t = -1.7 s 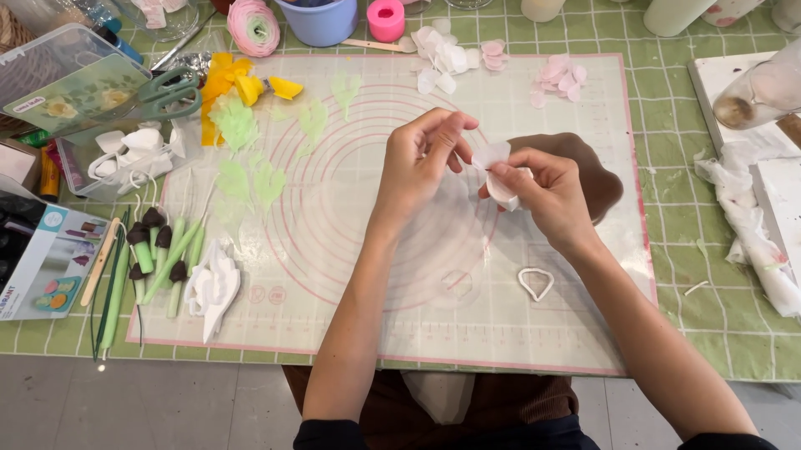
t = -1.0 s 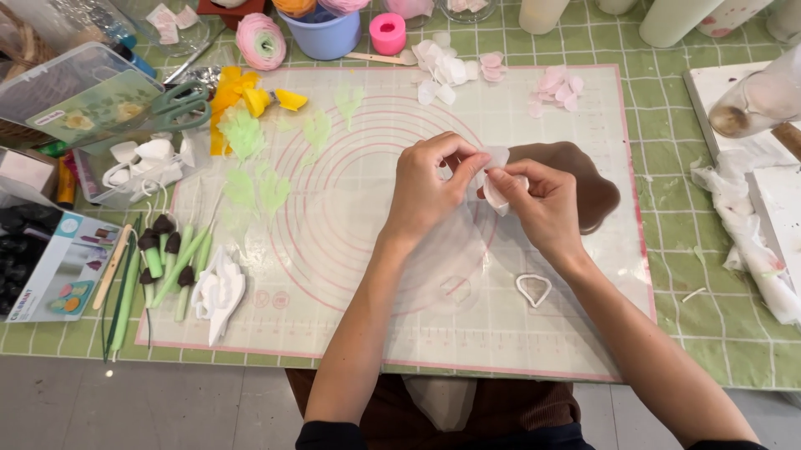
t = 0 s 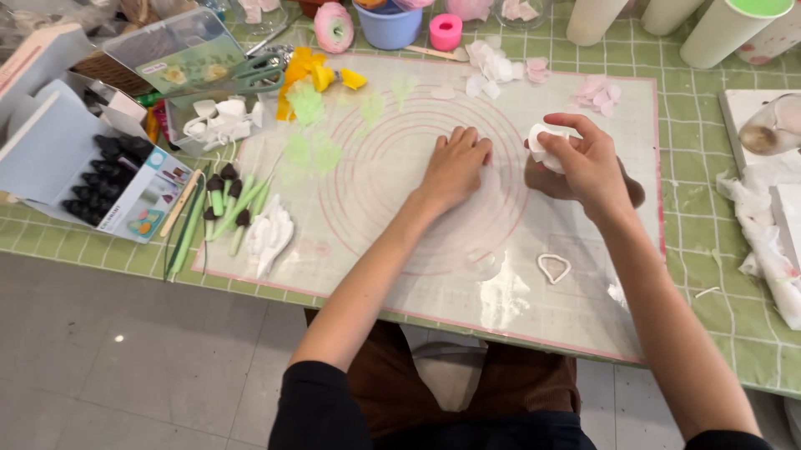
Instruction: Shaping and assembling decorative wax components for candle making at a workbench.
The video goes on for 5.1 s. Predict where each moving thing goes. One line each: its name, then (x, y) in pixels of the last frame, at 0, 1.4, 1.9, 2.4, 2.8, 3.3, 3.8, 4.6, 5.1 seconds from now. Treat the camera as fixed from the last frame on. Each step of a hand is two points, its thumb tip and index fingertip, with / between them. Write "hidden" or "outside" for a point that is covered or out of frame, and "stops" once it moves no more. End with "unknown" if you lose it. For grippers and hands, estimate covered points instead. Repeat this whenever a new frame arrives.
white two-part petal mold: (548, 145) hidden (364, 167) stops
translucent white wax sheet: (466, 229) (332, 162) (482, 156) (471, 179) (483, 193) (509, 208) (528, 173) (521, 233) (480, 203)
left hand: (470, 168)/(483, 161) (306, 45)/(310, 56) (485, 218)/(493, 177) (475, 146)/(466, 144) (471, 164)/(474, 165) (501, 208)/(507, 189) (502, 207)/(515, 185) (504, 200)/(504, 190) (439, 136)/(440, 143)
right hand: (545, 140)/(545, 122) (410, 179)/(387, 144) (622, 120)/(516, 95) (566, 144)/(506, 129) (534, 167)/(528, 146) (546, 153)/(548, 150) (586, 121)/(589, 131) (579, 132)/(566, 95) (567, 141)/(563, 143)

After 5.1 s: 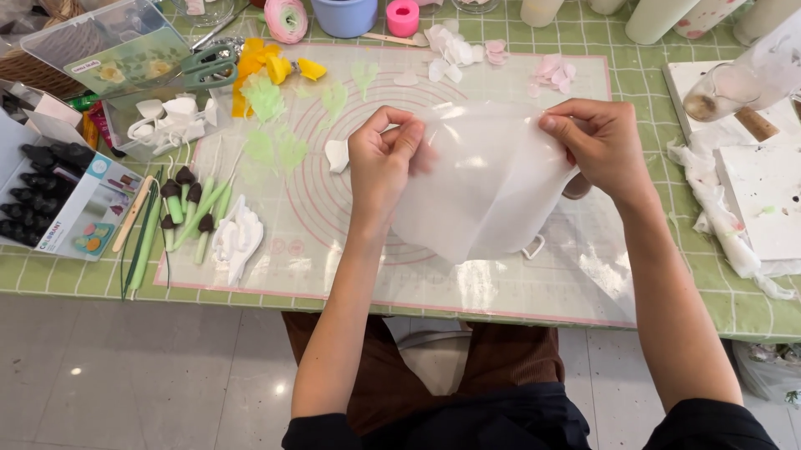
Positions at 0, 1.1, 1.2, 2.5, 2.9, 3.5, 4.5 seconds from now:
translucent white wax sheet: (482, 181) (471, 163) (484, 163) (451, 173) (548, 158) (561, 149) outside
left hand: (418, 122)/(420, 129) (476, 149)/(440, 101) (495, 193)/(456, 118) (433, 117)/(436, 103) (534, 202)/(558, 163) (508, 150)/(524, 145) (715, 89)/(735, 65)
right hand: (544, 120)/(539, 122) (515, 151)/(514, 123) (515, 137)/(523, 118) (487, 184)/(467, 175) (586, 117)/(514, 123) (591, 107)/(600, 81) (757, 24)/(738, 8)

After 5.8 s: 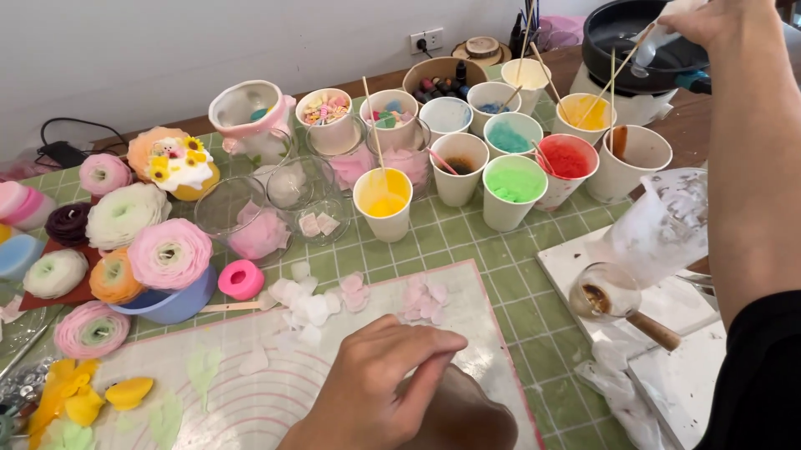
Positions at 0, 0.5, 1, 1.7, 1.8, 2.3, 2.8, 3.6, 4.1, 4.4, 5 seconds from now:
left hand: (444, 358)/(455, 346) (399, 400)/(409, 386) outside outside outside outside outside outside outside/(415, 436) outside/(411, 440) outside/(400, 437)

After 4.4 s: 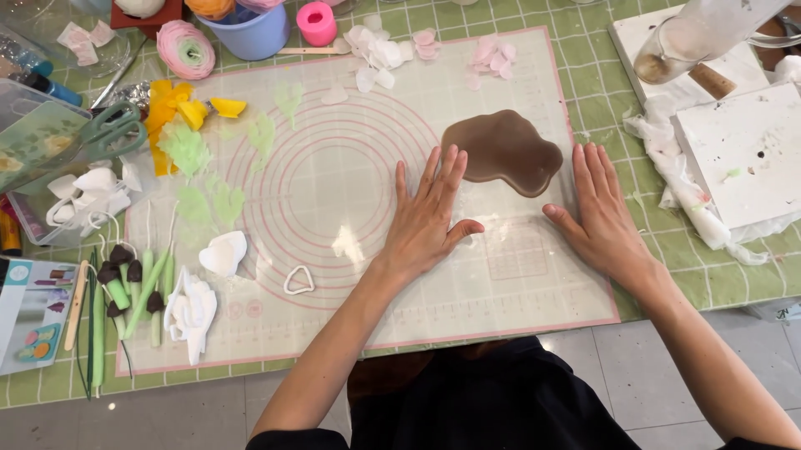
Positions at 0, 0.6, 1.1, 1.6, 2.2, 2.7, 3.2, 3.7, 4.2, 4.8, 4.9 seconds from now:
yellow wax cone with small light: (193, 114) (193, 114) (193, 114) (193, 114) (193, 114) (193, 114) (193, 114) (261, 144) (362, 188) (448, 191) (453, 198)
left hand: (487, 231)/(461, 154) (481, 224)/(451, 151) (480, 222)/(446, 153) (474, 218)/(430, 149) (249, 172)/(216, 153) (146, 214)/(133, 205) (185, 177)/(170, 164) (201, 112)/(190, 88) (344, 150)/(363, 151) (432, 191)/(448, 171) (448, 224)/(454, 177)
right hand: (547, 207)/(581, 148) (469, 221)/(479, 153) (465, 220)/(459, 171) (449, 182)/(440, 135) (443, 181)/(449, 133) (442, 184)/(450, 131) (435, 214)/(442, 156) (405, 245)/(391, 224) (431, 220)/(425, 174) (440, 209)/(445, 178) (442, 209)/(448, 183)

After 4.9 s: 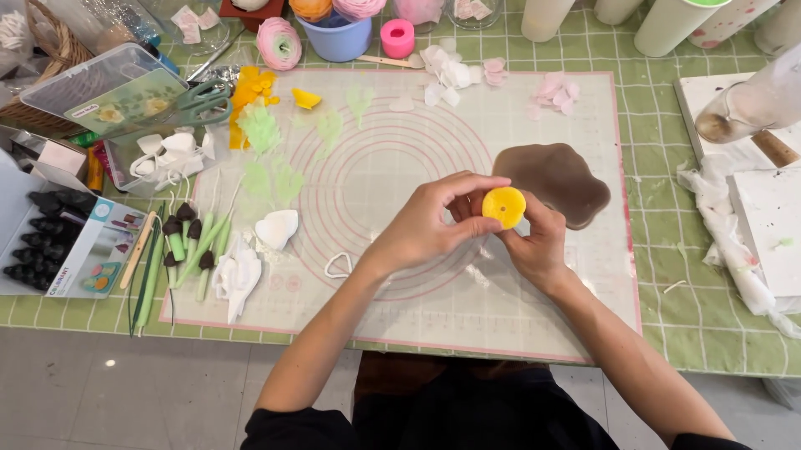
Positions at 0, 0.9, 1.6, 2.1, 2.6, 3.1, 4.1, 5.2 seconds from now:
yellow wax cone with small light: (503, 207) (479, 186) (469, 192) (460, 187) (458, 185) (463, 184) (490, 195) (504, 193)
left hand: (498, 227)/(510, 186) (494, 192)/(496, 168) (466, 168)/(482, 188) (468, 175)/(475, 170) (471, 177)/(469, 164) (481, 185)/(473, 173) (499, 215)/(491, 167) (482, 190)/(488, 198)
right hand: (487, 218)/(498, 195) (477, 220)/(486, 189) (484, 213)/(480, 196) (488, 210)/(485, 190) (494, 206)/(477, 192) (493, 207)/(479, 188) (484, 213)/(483, 183) (494, 206)/(509, 170)

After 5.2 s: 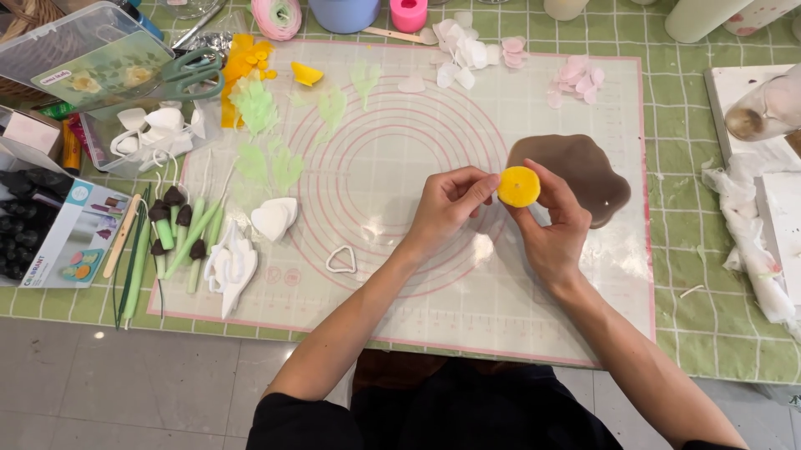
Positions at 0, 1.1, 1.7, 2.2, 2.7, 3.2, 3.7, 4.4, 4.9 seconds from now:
left hand: (494, 182)/(500, 190) (494, 190)/(499, 201) (495, 186)/(509, 195) (508, 212)/(507, 194) (508, 212)/(508, 194) (513, 214)/(512, 167) (514, 215)/(515, 166) (520, 226)/(519, 174) (510, 204)/(509, 163)
right hand: (507, 200)/(526, 161) (506, 202)/(517, 173) (514, 193)/(529, 165) (510, 200)/(522, 171) (507, 201)/(522, 169) (502, 202)/(522, 166) (502, 204)/(517, 170) (502, 204)/(525, 178) (500, 203)/(516, 167)

